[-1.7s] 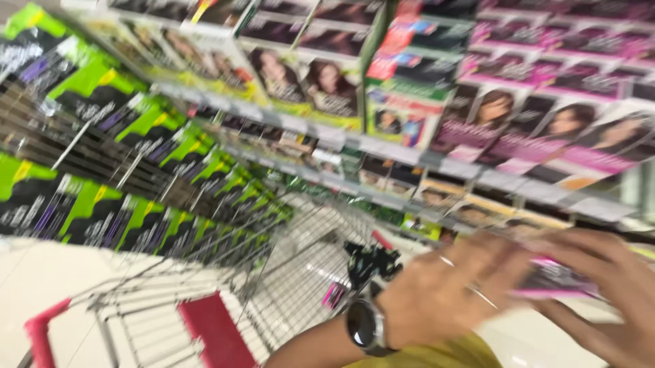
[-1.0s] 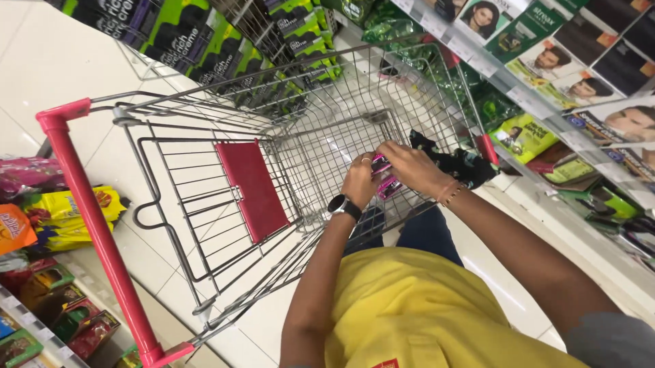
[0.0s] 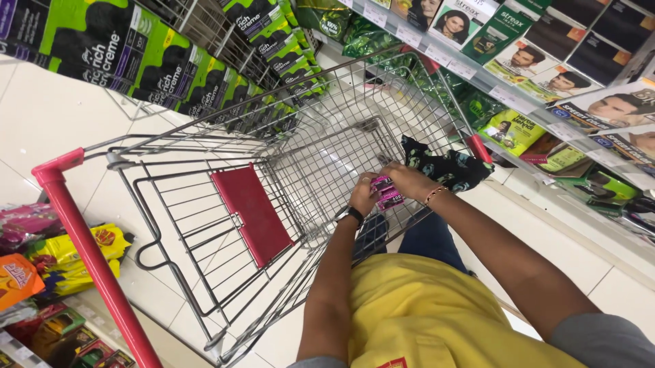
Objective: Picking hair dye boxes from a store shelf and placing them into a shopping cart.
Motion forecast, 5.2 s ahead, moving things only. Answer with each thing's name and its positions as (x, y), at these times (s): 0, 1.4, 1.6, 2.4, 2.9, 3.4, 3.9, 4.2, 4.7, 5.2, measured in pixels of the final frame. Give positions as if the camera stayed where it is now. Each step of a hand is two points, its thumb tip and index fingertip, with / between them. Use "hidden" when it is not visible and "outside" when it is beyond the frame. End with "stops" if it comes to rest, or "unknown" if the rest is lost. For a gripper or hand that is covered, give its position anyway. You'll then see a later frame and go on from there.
pink hair dye box, shade 400: hidden hidden hidden hidden hidden outside (596, 163) (443, 151) (390, 172) (389, 173)
left hand: (379, 192)/(377, 177) outside unknown
right hand: (396, 182)/(382, 173) outside outside unknown

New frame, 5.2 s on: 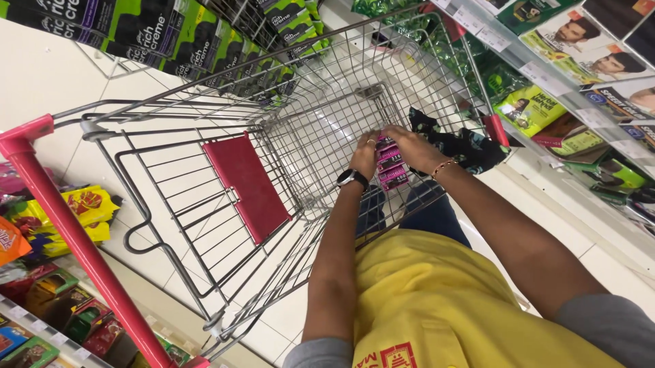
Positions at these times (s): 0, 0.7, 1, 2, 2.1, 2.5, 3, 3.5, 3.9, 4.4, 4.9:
left hand: (374, 150)/(378, 130) (374, 154)/(373, 123) (391, 146)/(391, 110) outside outside outside outside unknown
right hand: (404, 146)/(383, 131) (405, 148)/(395, 125) (417, 148)/(409, 122) outside outside outside outside outside outside outside outside

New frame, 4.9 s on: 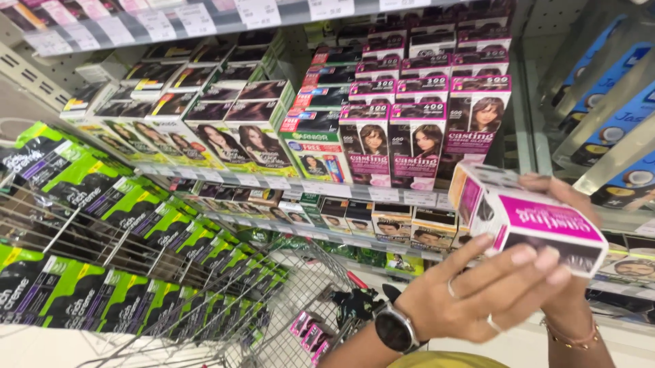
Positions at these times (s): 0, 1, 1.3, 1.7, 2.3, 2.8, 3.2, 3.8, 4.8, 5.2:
white-topped Casting hair dye box: (527, 220) outside outside outside outside hidden hidden hidden hidden hidden
pink hair dye box, shade 500: (475, 118) (475, 118) (475, 118) (475, 118) (475, 118) (475, 118) (475, 118) (475, 118) (542, 126) (546, 181)
left hand: (521, 283)/(557, 268) outside outside outside outside outside (312, 335)/(297, 308) (417, 269)/(425, 231) (531, 157)/(543, 111) (536, 242)/(564, 211)
right hand: (548, 226)/(543, 189) outside outside outside outside outside/(296, 367) (310, 330)/(299, 308) (433, 268)/(433, 243) (518, 181)/(590, 112) (532, 196)/(561, 171)

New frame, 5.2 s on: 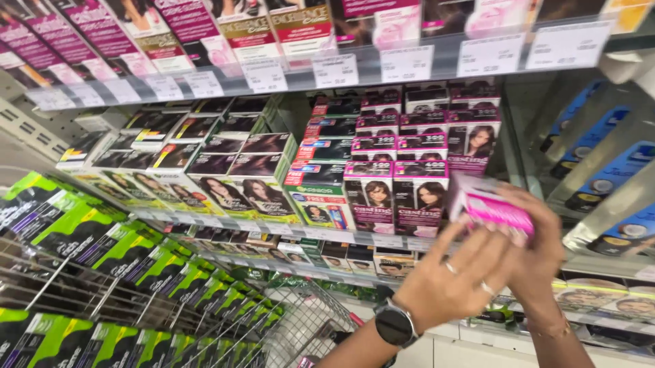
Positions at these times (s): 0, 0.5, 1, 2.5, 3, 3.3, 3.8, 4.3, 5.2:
pink hair dye box, shade 500: (491, 212) (338, 335) outside outside stops
pink hair dye box, shade 300: (473, 143) (473, 143) (473, 143) (473, 143) (473, 143) (473, 143) (473, 143) (475, 96) (460, 253)
left hand: (494, 268)/(513, 238) outside/(330, 346) outside outside (305, 345)/(298, 314) (368, 284)/(366, 250) (487, 188)/(497, 145) (482, 126)/(479, 90) (444, 275)/(456, 237)
right hand: (490, 224)/(511, 200) (391, 349)/(398, 299) outside outside (310, 341)/(301, 319) (373, 287)/(372, 260) (495, 199)/(507, 168) (479, 160)/(496, 106) (466, 269)/(491, 230)

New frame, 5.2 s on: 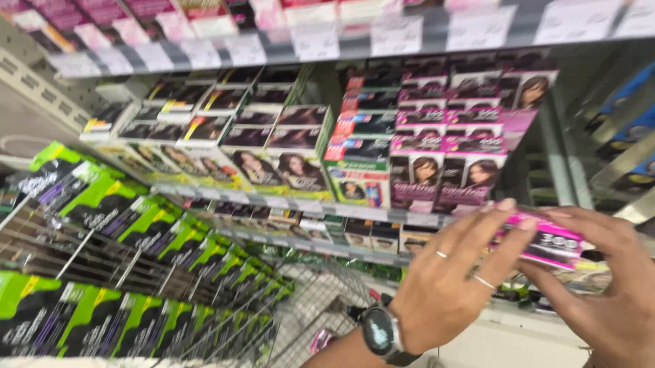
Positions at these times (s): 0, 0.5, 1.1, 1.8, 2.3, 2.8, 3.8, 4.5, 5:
pink hair dye box, shade 300: (537, 240) (297, 330) outside outside outside stops
left hand: (500, 264)/(527, 220) (306, 350)/(284, 310) outside outside outside (312, 358)/(296, 334) (375, 311)/(373, 283) (514, 270)/(526, 237) (529, 188)/(509, 143)
right hand: (517, 257)/(559, 214) (330, 346)/(323, 305) outside outside outside/(306, 362) (316, 356)/(300, 339) (386, 303)/(382, 291) (529, 261)/(543, 249) (540, 187)/(555, 153)

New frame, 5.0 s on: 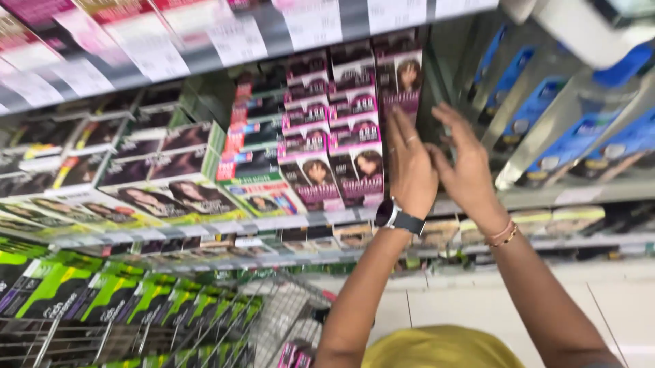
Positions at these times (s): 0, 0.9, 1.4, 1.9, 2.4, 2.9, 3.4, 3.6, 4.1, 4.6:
pink hair dye box, shade 500: (401, 84) (414, 88) (418, 98) (441, 133) (463, 189) (379, 286) outside outside outside outside
left hand: (426, 149)/(395, 108) (422, 141)/(383, 102) (434, 149)/(388, 111) (438, 183)/(401, 135) (447, 224)/(421, 189) (360, 315)/(345, 303) outside outside outside outside
right hand: (433, 145)/(435, 108) (415, 134)/(444, 84) (425, 145)/(443, 100) (427, 177)/(442, 128) (441, 205)/(487, 171) (360, 297)/(349, 259) outside/(240, 354) outside outside outside

